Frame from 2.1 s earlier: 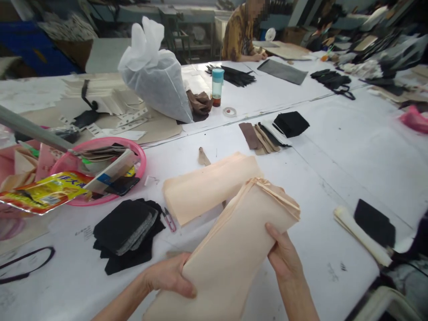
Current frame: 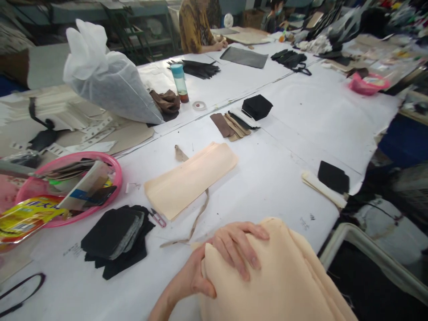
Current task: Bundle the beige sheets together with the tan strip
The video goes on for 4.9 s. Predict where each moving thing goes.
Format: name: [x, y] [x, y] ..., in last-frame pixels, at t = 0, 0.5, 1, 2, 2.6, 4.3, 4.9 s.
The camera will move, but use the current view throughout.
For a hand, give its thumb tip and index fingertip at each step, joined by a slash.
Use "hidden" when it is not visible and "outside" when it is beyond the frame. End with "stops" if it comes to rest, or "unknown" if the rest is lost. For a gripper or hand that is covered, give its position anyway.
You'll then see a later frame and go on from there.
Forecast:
stack of beige sheets: [271, 281] [251, 270] [221, 270] [239, 228] [193, 171] [190, 166] [191, 166]
left hand: [208, 300]/[222, 241] [217, 307]/[226, 285] [220, 274]/[226, 260] [198, 289]/[213, 264] [170, 183]/[169, 184] [197, 187]/[201, 168] [199, 189]/[199, 169]

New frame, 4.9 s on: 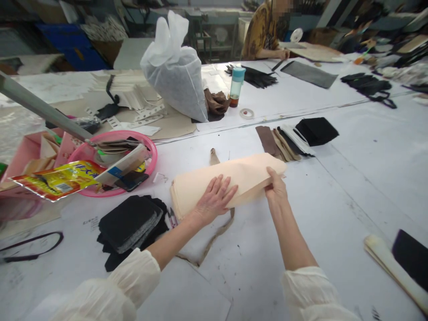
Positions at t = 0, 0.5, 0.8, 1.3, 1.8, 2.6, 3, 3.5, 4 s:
tan fabric strip: [221, 231] [221, 231] [221, 231] [221, 231] [221, 231] [248, 199] [242, 181] [233, 166] [232, 220]
left hand: [227, 209]/[236, 187] [227, 206]/[237, 198] [229, 209]/[240, 201] [228, 203]/[238, 194] [227, 204]/[238, 195] [236, 206]/[238, 194] [248, 185]/[241, 189] [240, 182]/[237, 188] [241, 197]/[245, 186]
right hand: [268, 168]/[273, 168] [267, 186]/[269, 189] [262, 186]/[263, 189] [257, 179]/[262, 184] [242, 201]/[245, 207] [258, 180]/[264, 179] [242, 168]/[247, 165] [252, 147]/[249, 149] [256, 196]/[259, 197]

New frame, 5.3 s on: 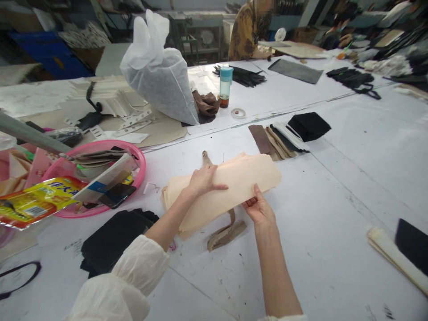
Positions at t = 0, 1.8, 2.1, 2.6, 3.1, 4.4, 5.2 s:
stack of beige sheets: [224, 192] [139, 303] [208, 310] [235, 305] [256, 289] [221, 191] [219, 182]
left hand: [228, 187]/[217, 171] outside/[122, 286] unknown
right hand: [253, 184]/[253, 185] [227, 275]/[169, 260] outside/[245, 268] [272, 278]/[253, 251] [315, 266]/[303, 252] [262, 182]/[275, 183] [258, 172]/[269, 173]

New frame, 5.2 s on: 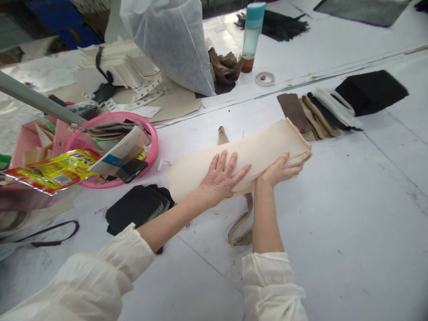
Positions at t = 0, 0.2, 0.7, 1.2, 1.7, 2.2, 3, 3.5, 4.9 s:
tan fabric strip: [239, 226] [239, 226] [278, 196] [256, 164] [256, 162] [256, 159] [255, 147] [242, 149] [243, 151]
left hand: [232, 195]/[249, 169] [234, 194]/[249, 170] [234, 195]/[249, 170] [225, 140]/[225, 146] [225, 132]/[226, 136] [242, 115]/[249, 117] [247, 137]/[249, 146] unknown
right hand: [287, 154]/[301, 156] [282, 175]/[288, 169] [285, 177]/[279, 188] [270, 135]/[259, 151] [260, 139]/[255, 150] [246, 144]/[250, 137] [259, 131]/[256, 125] [237, 127]/[233, 120] [248, 145]/[247, 150]

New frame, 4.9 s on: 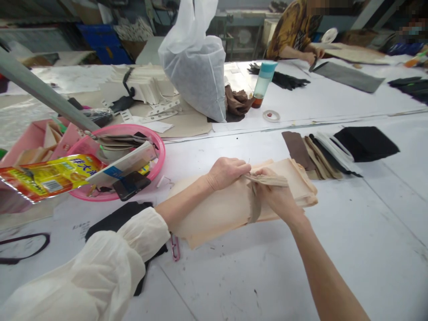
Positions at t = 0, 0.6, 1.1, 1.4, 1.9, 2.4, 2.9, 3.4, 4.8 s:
stack of beige sheets: [242, 201] [242, 201] [242, 201] [242, 201] [242, 201] [242, 201] [240, 209] [247, 251] [216, 248]
tan fabric strip: [255, 185] [253, 187] [256, 177] [254, 181] [251, 187] [251, 189] [251, 182] [264, 231] [251, 239]
left hand: [247, 172]/[243, 175] [245, 169]/[237, 176] [258, 174]/[241, 182] [252, 178]/[241, 183] [239, 179]/[239, 182] [241, 176]/[236, 181] [253, 176]/[239, 187] [253, 226]/[253, 231] [259, 244]/[265, 224]
right hand: [257, 177]/[256, 181] [268, 184]/[266, 196] [261, 173]/[259, 192] [266, 180]/[264, 202] [263, 182]/[268, 197] [253, 197]/[261, 210] [253, 188]/[256, 208] [268, 245]/[268, 266] unknown

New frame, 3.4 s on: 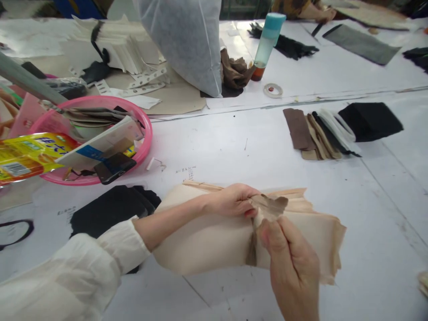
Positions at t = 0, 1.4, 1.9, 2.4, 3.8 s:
stack of beige sheets: [244, 234] [213, 228] [225, 230] [237, 232] [246, 235]
tan fabric strip: [262, 212] [248, 220] [247, 227] [247, 235] [243, 238]
left hand: [250, 207]/[249, 213] [255, 224]/[263, 205] unknown

